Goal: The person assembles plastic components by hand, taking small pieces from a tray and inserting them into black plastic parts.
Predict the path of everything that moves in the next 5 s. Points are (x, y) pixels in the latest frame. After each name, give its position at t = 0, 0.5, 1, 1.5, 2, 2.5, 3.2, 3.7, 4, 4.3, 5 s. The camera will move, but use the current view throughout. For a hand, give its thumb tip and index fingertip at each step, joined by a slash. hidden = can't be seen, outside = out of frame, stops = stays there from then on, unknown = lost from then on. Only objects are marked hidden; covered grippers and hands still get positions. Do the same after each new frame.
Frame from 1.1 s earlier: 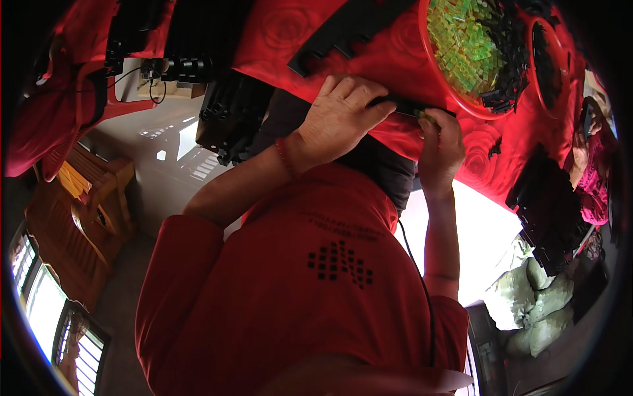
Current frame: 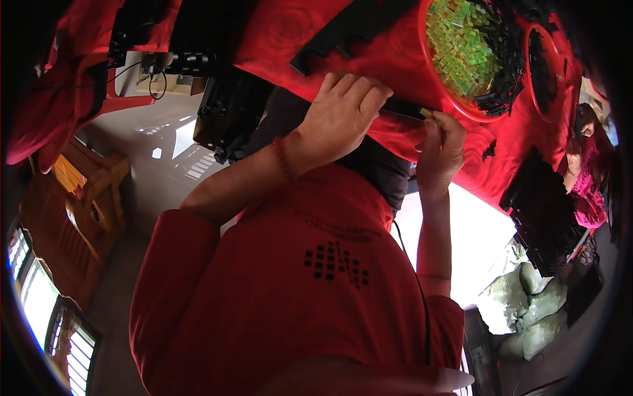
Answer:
long black plastic part: (392, 104) (371, 112) (389, 101) (397, 115) (401, 114) (400, 115) (392, 115) (385, 105) (393, 101) (389, 103) (378, 103)
small translucent green piece: (426, 114) (409, 95) (447, 102) (444, 133) (421, 120) hidden hidden hidden hidden hidden hidden
left hand: (374, 108)/(388, 93) (354, 111)/(373, 97) (382, 124)/(402, 124) (398, 130)/(410, 116) (372, 124)/(391, 110) (370, 122)/(385, 118) (371, 121)/(376, 107) (359, 119)/(366, 89) (361, 117)/(386, 97) (359, 132)/(383, 111) (362, 143)/(362, 108)
right hand: (424, 121)/(431, 113) (416, 96)/(421, 90) (463, 109)/(462, 100) (449, 141)/(458, 132) (419, 123)/(426, 120) (417, 120)/(424, 117) (454, 104)/(462, 97) (462, 100)/(469, 89) (389, 109)/(414, 100) (377, 111)/(402, 102) (370, 121)/(387, 105)

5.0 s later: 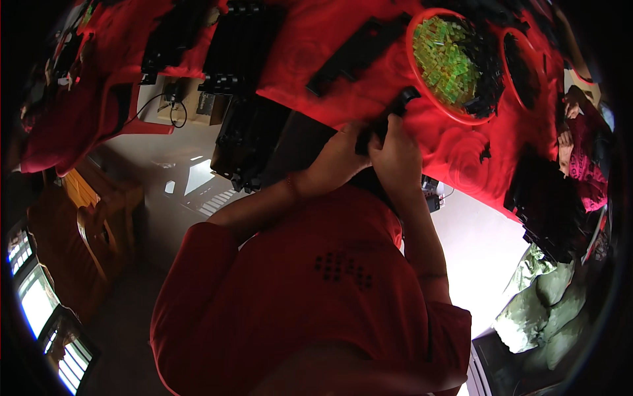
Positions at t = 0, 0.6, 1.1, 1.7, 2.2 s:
long black plastic part: (382, 121) (392, 116) (393, 118) (387, 116) (296, 43)
left hand: (371, 158)/(369, 126) (376, 148)/(374, 125) (375, 150)/(373, 120) (363, 148)/(366, 118) (298, 82)/(277, 56)
right hand: (376, 136)/(390, 121) (384, 131)/(400, 125) (383, 131)/(402, 129) (377, 130)/(396, 123) (392, 122)/(395, 103)

